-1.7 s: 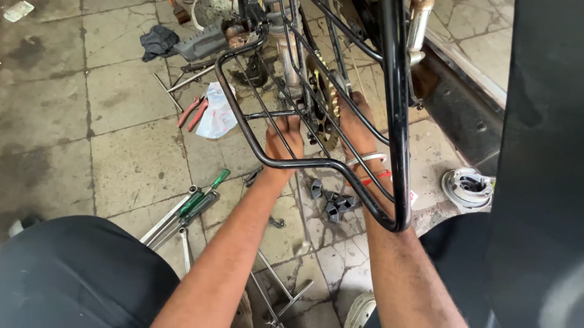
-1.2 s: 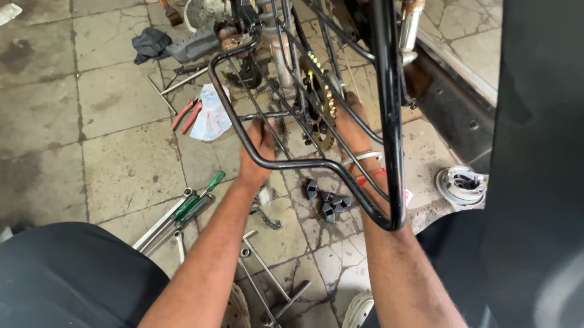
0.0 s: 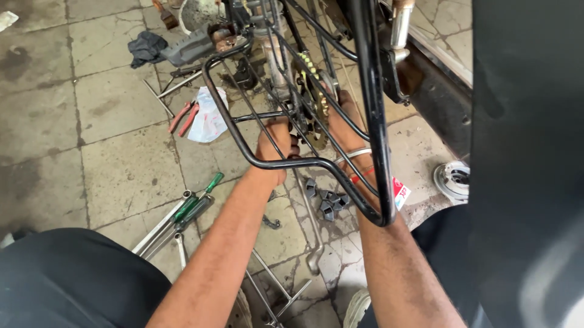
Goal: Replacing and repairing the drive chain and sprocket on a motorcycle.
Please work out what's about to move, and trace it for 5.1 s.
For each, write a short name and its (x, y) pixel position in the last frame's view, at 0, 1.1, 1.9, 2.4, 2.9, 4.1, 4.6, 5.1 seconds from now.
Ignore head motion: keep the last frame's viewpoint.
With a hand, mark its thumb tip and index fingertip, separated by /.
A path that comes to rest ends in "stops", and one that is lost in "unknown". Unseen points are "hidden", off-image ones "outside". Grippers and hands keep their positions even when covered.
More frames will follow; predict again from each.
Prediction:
long silver ring spanner: (308, 210) (297, 206) (319, 202) (311, 201) (303, 199) (320, 208) (317, 206) (314, 203)
left hand: (285, 118)/(290, 131) (287, 110)/(290, 122) (291, 104)/(304, 123) (285, 121)/(282, 103) (291, 105)/(297, 120) (293, 103)/(298, 127) (291, 115)/(285, 96) (301, 109)/(305, 119)
right hand: (327, 89)/(322, 97) (337, 98)/(329, 101) (343, 98)/(340, 92) (344, 98)/(340, 87) (342, 96)/(334, 72) (339, 93)/(334, 86) (342, 88)/(335, 86) (346, 100)/(345, 77)

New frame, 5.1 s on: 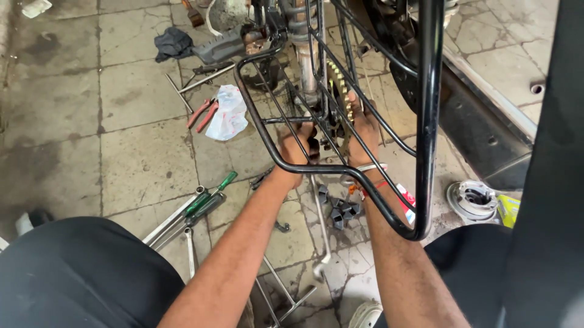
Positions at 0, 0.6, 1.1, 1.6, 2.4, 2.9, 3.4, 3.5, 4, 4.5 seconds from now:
long silver ring spanner: (320, 214) (289, 252) (274, 269) (285, 293) outside outside stops
yellow and black chain kit box: (509, 210) (509, 210) (509, 210) (509, 210) (517, 231) (476, 281) outside outside (41, 291) outside
left hand: (308, 119)/(312, 130) (294, 141)/(293, 124) (281, 199)/(273, 204) (255, 242)/(247, 246) (197, 265)/(189, 253) outside outside/(277, 315) outside/(219, 296) outside outside
right hand: (353, 112)/(352, 90) (349, 113)/(347, 90) (333, 152)/(336, 139) unknown

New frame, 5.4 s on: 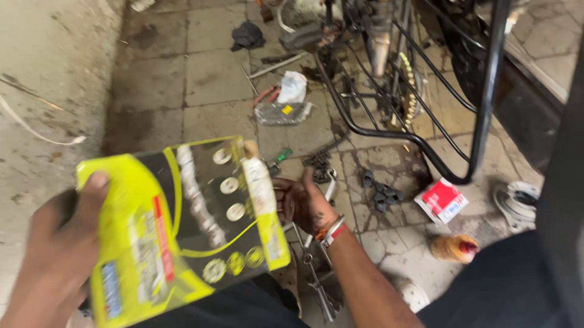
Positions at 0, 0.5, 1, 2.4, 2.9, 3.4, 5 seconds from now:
yellow and black chain kit box: (182, 228) (306, 188) (224, 237) hidden outside stops
T-handle socket wrench: hidden (309, 275) (309, 275) (309, 275) (309, 275) (309, 275) (305, 297)
left hand: (100, 178)/(116, 201) (146, 200)/(133, 194) unknown
right hand: (296, 169)/(264, 180) (340, 193)/(333, 188) (244, 272)/(242, 271) (295, 245)/(308, 240) (319, 215)/(332, 201) (360, 207)/(342, 172) outside

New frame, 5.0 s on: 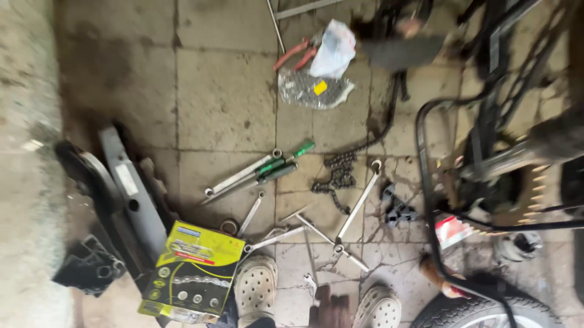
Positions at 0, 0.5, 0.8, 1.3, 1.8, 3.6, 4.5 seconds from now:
T-handle socket wrench: (309, 260) (520, 296) hidden hidden hidden outside (306, 44)
right hand: (318, 301)/(323, 288) (471, 298)/(481, 292) unknown

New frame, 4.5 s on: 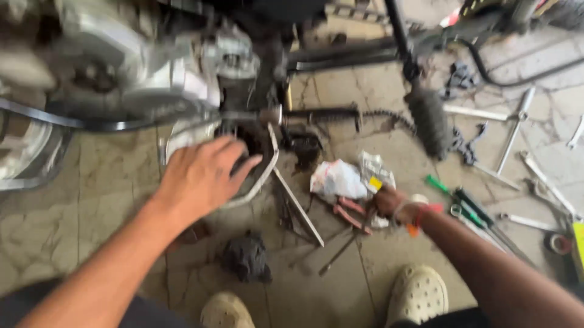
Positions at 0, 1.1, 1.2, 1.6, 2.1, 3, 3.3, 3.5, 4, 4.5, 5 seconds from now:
T-handle socket wrench: (360, 228) (544, 174) (536, 170) (498, 136) (495, 141) (521, 182) outside (567, 151) (439, 152) (407, 198) (374, 170)
white plastic bag: (337, 180) (354, 172) (356, 173) (381, 183) (344, 261) (332, 274) stops
small front sprocket with lock plate: hidden hidden hidden hidden (354, 172) (361, 174) (363, 138) (317, 115) (182, 154) (192, 163) (144, 168)
left hand: (254, 156)/(237, 151) (338, 180)/(332, 160) (336, 177)/(336, 166) (351, 156)/(368, 151) (338, 215)/(324, 188) (360, 177)/(355, 157) (373, 146)/(352, 122) (337, 104)/(328, 87) (168, 104)/(194, 94) (168, 99)/(217, 115) (72, 104)/(181, 116)
right hand: (368, 183)/(372, 193) (561, 192)/outside (562, 190)/(583, 203) (517, 176)/(557, 158) (534, 170)/(563, 157) (560, 205)/outside outside outside outside (563, 265)/(569, 253) (543, 228)/(539, 239)

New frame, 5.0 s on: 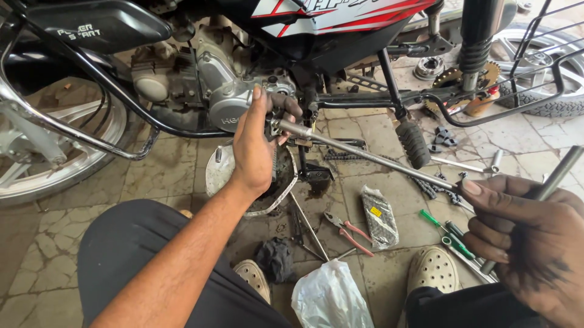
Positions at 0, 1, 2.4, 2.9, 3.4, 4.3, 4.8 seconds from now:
T-handle socket wrench: (383, 162) (335, 223) (346, 251) (349, 246) (348, 250) (338, 233) (341, 230)
small front sprocket with lock plate: (274, 128) hidden (294, 148) (299, 149) (304, 154) (303, 146) (303, 146)
left hand: (255, 91)/(291, 110) (267, 98)/(294, 124) (287, 109)/(309, 141) (293, 110)/(314, 144) (302, 117)/(318, 152) (299, 112)/(315, 141) (299, 114)/(315, 144)
right hand: (473, 187)/(474, 196) (395, 291)/(387, 278) (360, 287)/(350, 284) (367, 281)/(358, 282) (361, 285)/(350, 284) (343, 268)/(338, 265) (347, 261)/(348, 262)

